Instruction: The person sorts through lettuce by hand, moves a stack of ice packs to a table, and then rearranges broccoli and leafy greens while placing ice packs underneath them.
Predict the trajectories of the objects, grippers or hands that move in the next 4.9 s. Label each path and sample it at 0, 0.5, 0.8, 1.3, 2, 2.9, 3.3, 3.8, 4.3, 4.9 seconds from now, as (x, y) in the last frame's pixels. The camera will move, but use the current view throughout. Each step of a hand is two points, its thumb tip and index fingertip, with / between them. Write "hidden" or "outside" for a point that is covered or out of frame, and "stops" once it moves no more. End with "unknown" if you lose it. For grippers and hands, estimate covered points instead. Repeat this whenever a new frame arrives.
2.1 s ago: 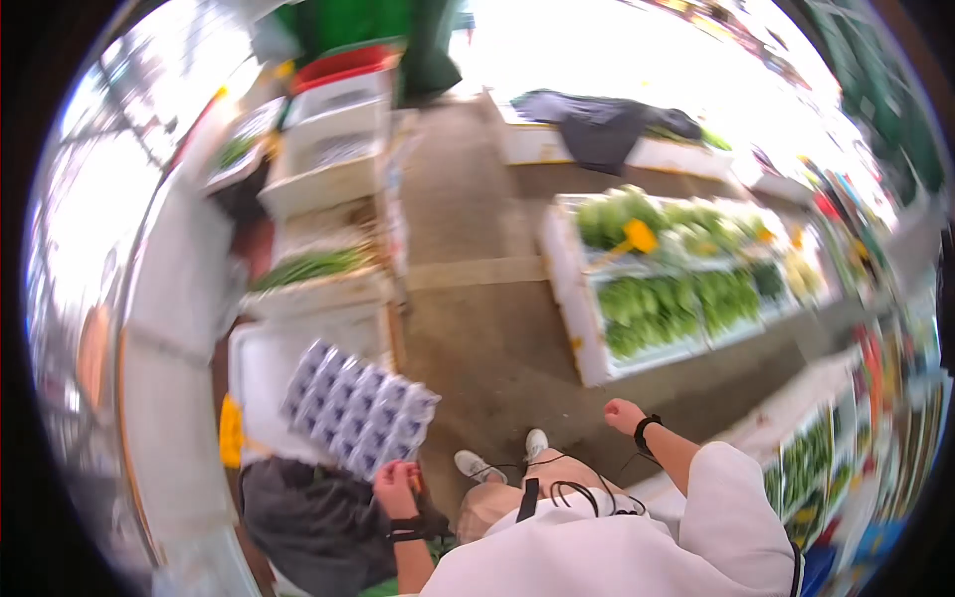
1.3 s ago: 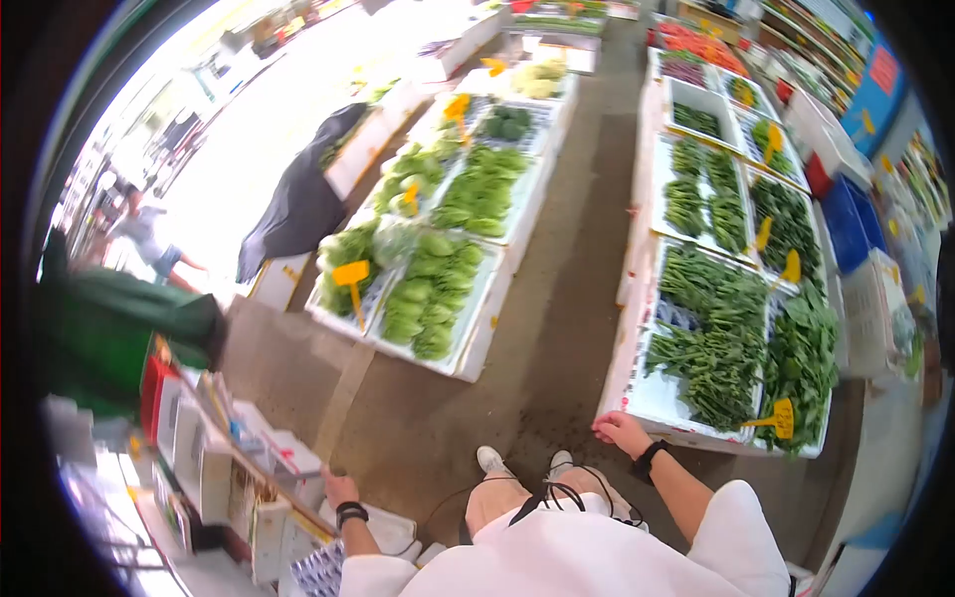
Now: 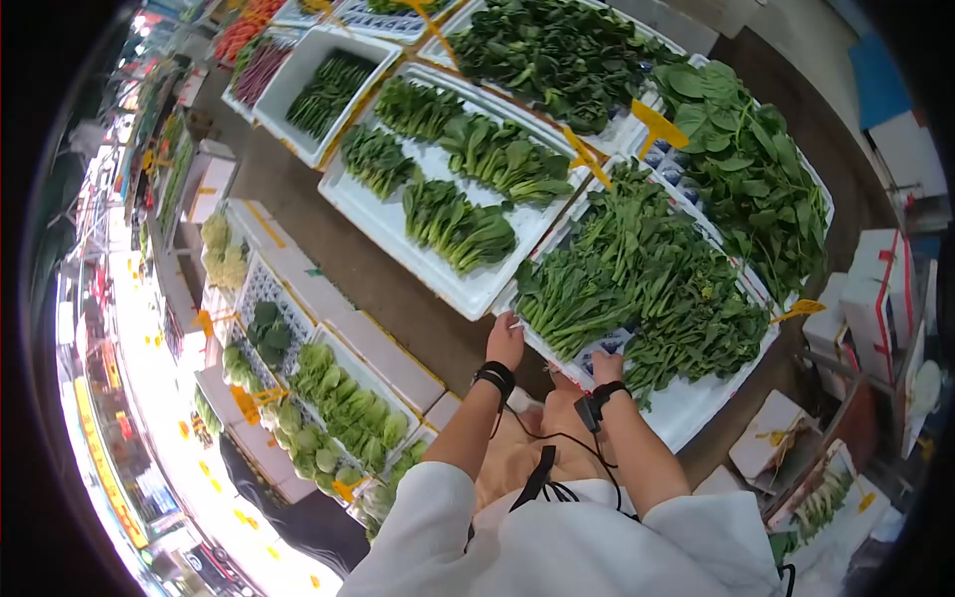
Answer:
purple and white ice pack sheet: (600, 345) (605, 342) (610, 339) (618, 338) (623, 332) (647, 335) (666, 337) (717, 397) (707, 503) (711, 562)
bunch of leafy green stalks: (567, 303) (567, 303) (570, 300) (579, 295) (572, 290) (564, 284) (565, 285) (575, 297) (578, 297) (586, 307)
left hand: (517, 331)/(513, 314) (525, 317)/(522, 302) (527, 313)/(519, 296) (566, 312)/(536, 294) (547, 306)/(529, 293) (538, 302)/(530, 294) (547, 306)/(528, 295) (561, 334)/(538, 306) (551, 323)/(544, 295) (694, 294)/(695, 283)
right hand: (595, 352)/(608, 355) (592, 348)/(606, 357) (598, 347)/(604, 344) (603, 345)/(612, 342) (623, 345)/(640, 329) (692, 326)/(710, 301) (723, 333)/(730, 298) (784, 440)/(800, 372) (752, 581)/(793, 532) outside

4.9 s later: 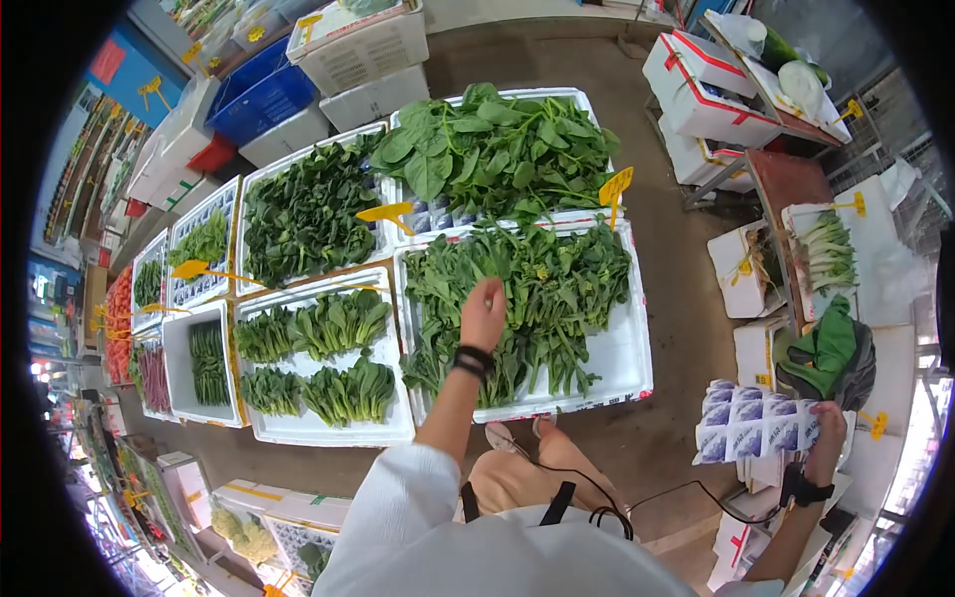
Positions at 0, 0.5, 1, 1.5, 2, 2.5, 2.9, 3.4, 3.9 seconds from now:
purple and white ice pack sheet: (757, 422) (766, 438) (760, 463) (784, 514) (845, 506) (837, 455) (827, 456) stops
left hand: (499, 292)/(496, 284) (510, 223)/(507, 226) (508, 295)/(495, 273) (674, 439)/(682, 428) (794, 423)/(797, 418) (845, 376)/(845, 373) (854, 434)/(854, 433) (832, 497)/(830, 499) (802, 525)/(798, 529)
right hand: (824, 416)/(817, 415) (822, 431)/(817, 433) (818, 473)/(814, 474) (832, 531)/(828, 527) (885, 507)/(882, 507) (842, 483)/(841, 483) (813, 474)/(812, 475) (705, 538)/(697, 540) (714, 415)/(714, 411)

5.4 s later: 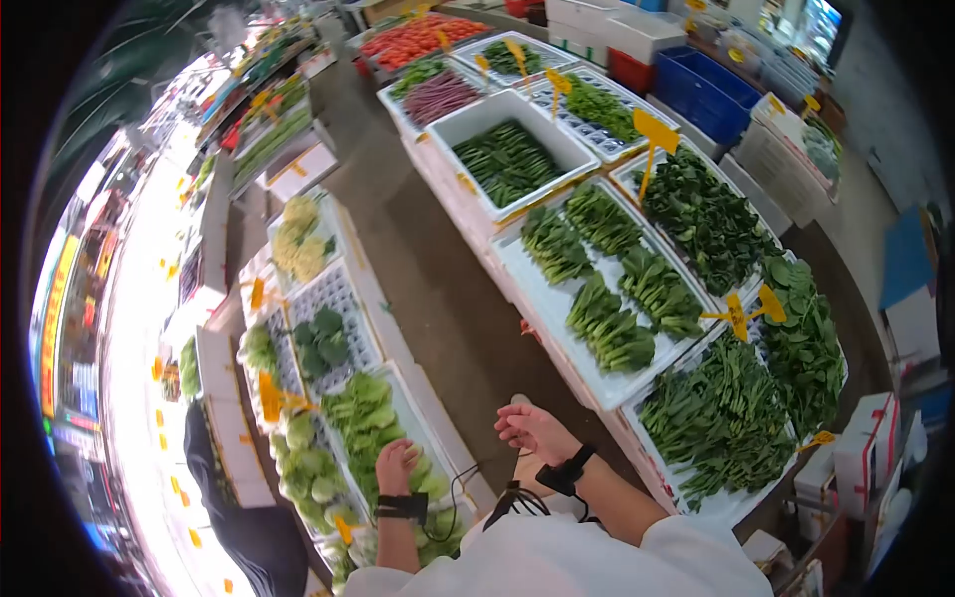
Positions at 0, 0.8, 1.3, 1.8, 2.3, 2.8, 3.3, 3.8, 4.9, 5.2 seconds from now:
purple and white ice pack sheet: (331, 366) (331, 366) (331, 366) (336, 364) (320, 358) (304, 355) (299, 349) (283, 338) (283, 358) (370, 431)
purple and white ice pack sheet: (328, 303) (328, 303) (328, 303) (321, 306) (309, 303) (287, 298) (280, 293) (272, 284) (268, 259) (282, 261)
left hand: (400, 447)/(404, 442) (329, 360)/(336, 358) (352, 350)/(357, 348) (357, 352)/(366, 350) (343, 349)/(346, 349) (327, 351)/(329, 351) (317, 354)/(319, 354) (296, 350)/(296, 352) (309, 382)/(310, 387) (406, 463)/(408, 458)
right hand: (510, 417)/(499, 414) (336, 269)/(337, 274) (323, 288)/(326, 289) (336, 291)/(341, 289) (322, 288)/(325, 288) (288, 284)/(286, 285) (278, 276)/(278, 278) (272, 268)/(272, 271) (261, 246)/(264, 247) (276, 260)/(274, 256)

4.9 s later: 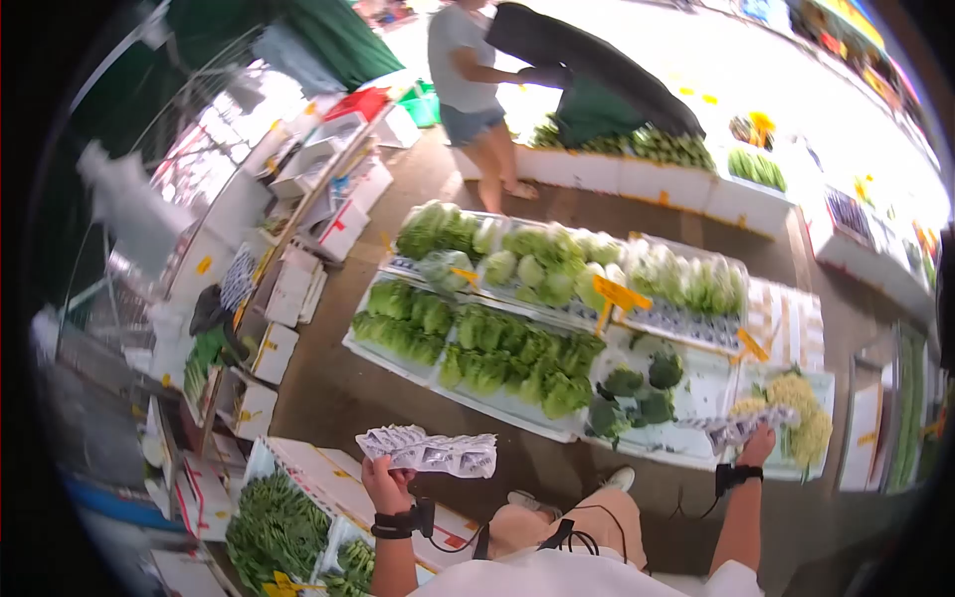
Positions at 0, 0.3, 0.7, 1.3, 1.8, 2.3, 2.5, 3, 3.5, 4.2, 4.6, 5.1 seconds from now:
purple and white ice pack sheet: (430, 451) (297, 465) (208, 410) (165, 344) (168, 315) (180, 248) (208, 260) (225, 275) hidden hidden hidden hidden
purple and white ice pack sheet: (734, 427) (718, 440) (544, 362) (382, 278) (342, 296) (284, 254) (265, 240) (205, 233) (227, 276) (227, 281) (227, 281) hidden
left hand: (385, 455)/(384, 451) (283, 459)/(285, 462) (198, 409)/(199, 414) (155, 348)/(157, 352) (162, 311)/(163, 314) (175, 261)/(176, 262) (210, 278)/(210, 277) (224, 295)/(226, 296) (224, 301)/(226, 300) (223, 295)/(226, 295) (241, 291)/(244, 293) (271, 325)/(274, 328)
right hand: (762, 424)/(758, 426) (725, 435)/(735, 434) (532, 339)/(540, 338) (390, 256)/(392, 260) (339, 276)/(351, 273) (285, 237)/(286, 241) (264, 226)/(265, 229) (198, 220)/(199, 221) (228, 279)/(229, 279) (216, 272)/(218, 275) (211, 279)/(214, 278) (225, 367)/(230, 363)

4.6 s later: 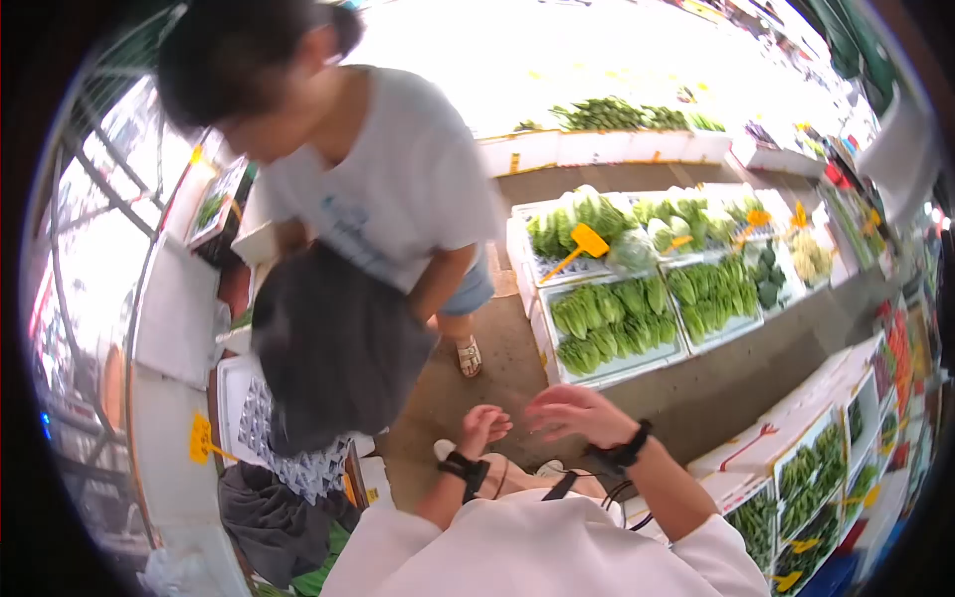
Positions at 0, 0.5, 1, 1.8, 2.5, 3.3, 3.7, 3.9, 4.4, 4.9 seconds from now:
left hand: (494, 412)/(500, 411) (680, 373)/(681, 374) (789, 373)/(788, 376) (841, 331)/(840, 334) (868, 282)/(865, 285) (881, 259)/(880, 261) (900, 277)/(899, 279) (903, 289)/(902, 290) (919, 347)/(918, 349) (918, 393)/(917, 395)
right hand: (551, 408)/(537, 404) (802, 399)/(797, 392) (819, 455)/(817, 449) (851, 410)/(851, 405) (886, 339)/(886, 336) (934, 268)/(935, 267) (923, 303)/(921, 304) (918, 318)/(916, 318) (918, 346)/(918, 345) (919, 378)/(919, 378)

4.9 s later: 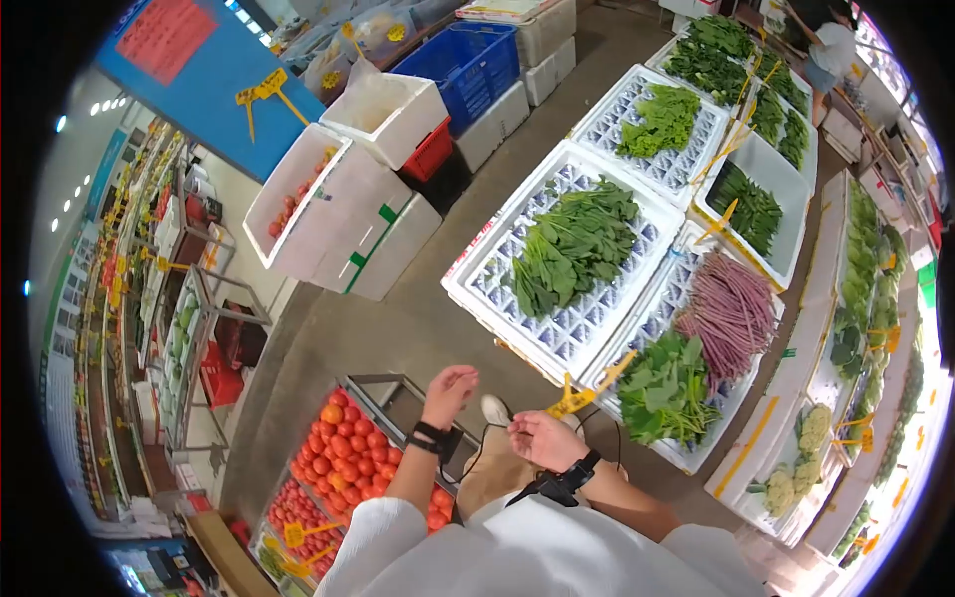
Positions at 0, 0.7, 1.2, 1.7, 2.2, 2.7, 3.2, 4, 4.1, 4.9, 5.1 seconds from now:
purple and white ice pack sheet: (540, 298) (540, 298) (531, 292) (527, 286) (532, 295) (516, 304) (517, 290) (513, 272) (511, 273) (476, 276) (469, 284)
purple and white ice pack sheet: (600, 206) (600, 206) (600, 206) (600, 206) (600, 206) (600, 206) (593, 209) (596, 167) (602, 160) (613, 132) (604, 171)
left hand: (469, 376)/(471, 371) (493, 288)/(489, 272) (496, 268)/(492, 274) (485, 258)/(482, 263) (469, 260)/(469, 266) (534, 187)/(539, 186) (585, 184)/(591, 179) (592, 164)/(598, 164) (594, 157)/(599, 157) (598, 127)/(602, 124) (579, 161)/(585, 154)
right hand: (529, 417)/(520, 421) (531, 345)/(523, 342) (521, 328)/(521, 327) (547, 318)/(547, 323) (556, 310)/(568, 327) (521, 321)/(542, 333) (500, 308)/(512, 321) (496, 291)/(515, 308) (496, 292)/(516, 309) (458, 295)/(477, 314) (455, 301)/(475, 315)

